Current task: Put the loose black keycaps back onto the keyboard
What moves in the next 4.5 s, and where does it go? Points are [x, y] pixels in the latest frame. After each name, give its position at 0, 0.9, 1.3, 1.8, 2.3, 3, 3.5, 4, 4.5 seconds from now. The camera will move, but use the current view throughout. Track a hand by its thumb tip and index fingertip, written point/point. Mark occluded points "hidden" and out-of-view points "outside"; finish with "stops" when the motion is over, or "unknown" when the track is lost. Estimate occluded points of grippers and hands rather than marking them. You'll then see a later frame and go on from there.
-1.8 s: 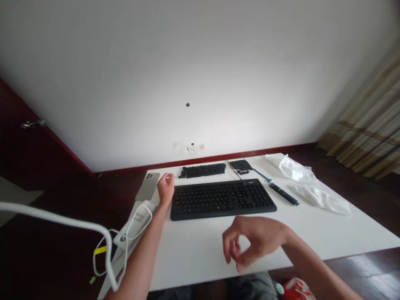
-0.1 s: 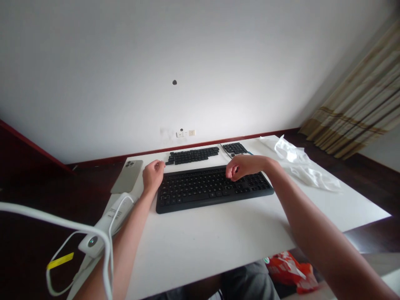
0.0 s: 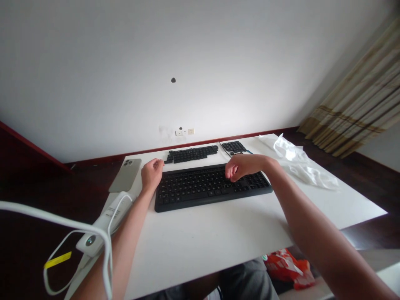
small black keycap: [229, 178] [226, 183] [226, 183] [225, 183] [228, 187] stops
right hand: [232, 181]/[229, 180] [230, 186]/[227, 184] [231, 187]/[227, 184] [229, 187]/[228, 185] [229, 187]/[223, 178] [219, 161]/[217, 159] [217, 151]/[213, 152] [218, 156]/[215, 155] [221, 158]/[220, 158]

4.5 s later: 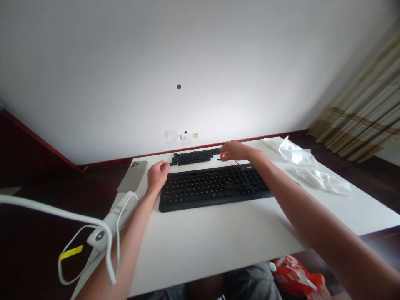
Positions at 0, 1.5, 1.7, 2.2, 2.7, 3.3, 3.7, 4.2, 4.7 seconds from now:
black utility knife: [286, 179] [286, 179] [286, 179] [286, 179] [286, 179] [286, 179] [286, 179] [265, 150] [249, 165]
wide black keycap: [221, 159] [230, 184] [231, 183] [233, 183] [232, 183] [233, 187] stops
left hand: [168, 164]/[169, 170] [233, 198]/[230, 183] [236, 198]/[233, 182] [236, 200]/[233, 184] [235, 200]/[233, 183] [235, 199]/[234, 184] [234, 199]/[234, 181] [235, 199]/[222, 172] [234, 199]/[222, 174]
right hand: [225, 161]/[223, 161] [238, 184]/[232, 183] [238, 184]/[233, 183] [238, 184]/[234, 182] [237, 184]/[232, 183] [247, 153]/[246, 154] [275, 169]/[283, 167] [259, 147]/[260, 145] [243, 151]/[246, 151]

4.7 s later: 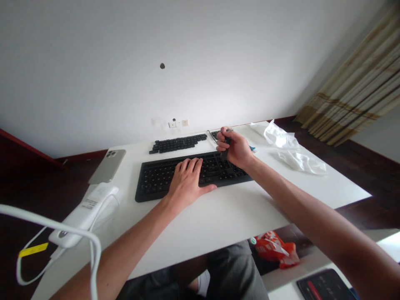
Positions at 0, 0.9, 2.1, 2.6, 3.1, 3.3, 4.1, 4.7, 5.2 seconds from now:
black utility knife: [226, 147] hidden [219, 153] [221, 152] [220, 152] [219, 153] [218, 154] [219, 156] [220, 152]
left hand: [215, 184]/[204, 160] [214, 186]/[211, 167] [214, 185]/[208, 167] [214, 185]/[208, 167] [215, 185]/[210, 166] [215, 185]/[211, 167] [214, 185]/[211, 169] [215, 185]/[211, 164] [215, 185]/[213, 167]
right hand: [223, 133]/[227, 134] [211, 145]/[226, 154] [206, 151]/[220, 160] [206, 150]/[220, 159] [211, 145]/[225, 153] [210, 147]/[224, 155] [206, 152]/[218, 162] [215, 138]/[217, 154] [211, 142]/[219, 154]

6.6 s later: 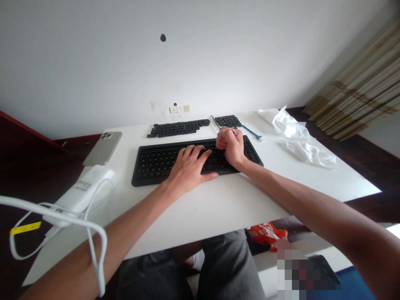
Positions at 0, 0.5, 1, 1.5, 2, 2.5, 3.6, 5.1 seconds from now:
black utility knife: [224, 140] [223, 139] [223, 138] [218, 144] [215, 147] [226, 150] [217, 155] [210, 134]
left hand: [216, 173]/[211, 153] [215, 173]/[212, 152] [215, 161]/[211, 155] [213, 160]/[208, 155] [211, 161]/[208, 157] [210, 169]/[207, 164] [213, 176]/[206, 166] [204, 153]/[197, 157]
right hand: [218, 128]/[228, 142] [228, 118]/[236, 136] [227, 115]/[230, 129] [225, 118]/[216, 138] [220, 124]/[214, 142] [214, 135]/[225, 147] [205, 144]/[224, 152] [209, 143]/[208, 146]

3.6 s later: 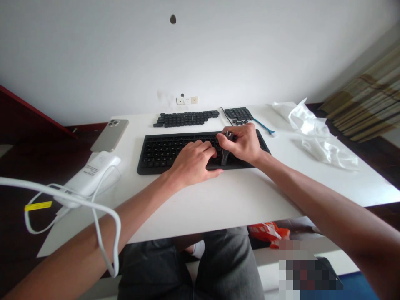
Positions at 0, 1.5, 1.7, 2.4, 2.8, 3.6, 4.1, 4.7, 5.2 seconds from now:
black utility knife: [226, 148] [220, 125] [215, 130] [221, 137] [218, 135] [221, 140] [223, 141] [206, 146] [200, 152]
left hand: [220, 169]/[213, 159] [212, 144]/[204, 149] [205, 141]/[200, 132] [205, 147]/[205, 140] [212, 151]/[207, 150] [200, 146]/[204, 146] [189, 140]/[195, 141] [187, 137]/[191, 138] [188, 137]/[192, 139]
right hand: [214, 135]/[234, 145] [218, 133]/[216, 137] [219, 135]/[215, 131] [224, 125]/[219, 131] [220, 132]/[215, 133] [216, 153]/[211, 144] [219, 153]/[214, 145] [202, 157]/[198, 151] [195, 165]/[194, 161]

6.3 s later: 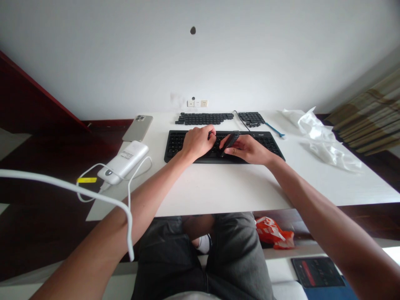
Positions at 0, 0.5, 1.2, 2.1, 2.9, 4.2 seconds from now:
black utility knife: [230, 142] [237, 138] [236, 146] [234, 157] [231, 148] [237, 145]
left hand: [211, 135]/[214, 137] [220, 157]/[219, 152] [218, 157]/[219, 155] [216, 159]/[218, 156] [217, 158]/[216, 156] [215, 157]/[220, 151]
right hand: [225, 155]/[220, 149] [231, 147]/[229, 142] [228, 157]/[226, 149] [226, 160]/[221, 159] [225, 155]/[223, 151] [229, 149]/[226, 146]

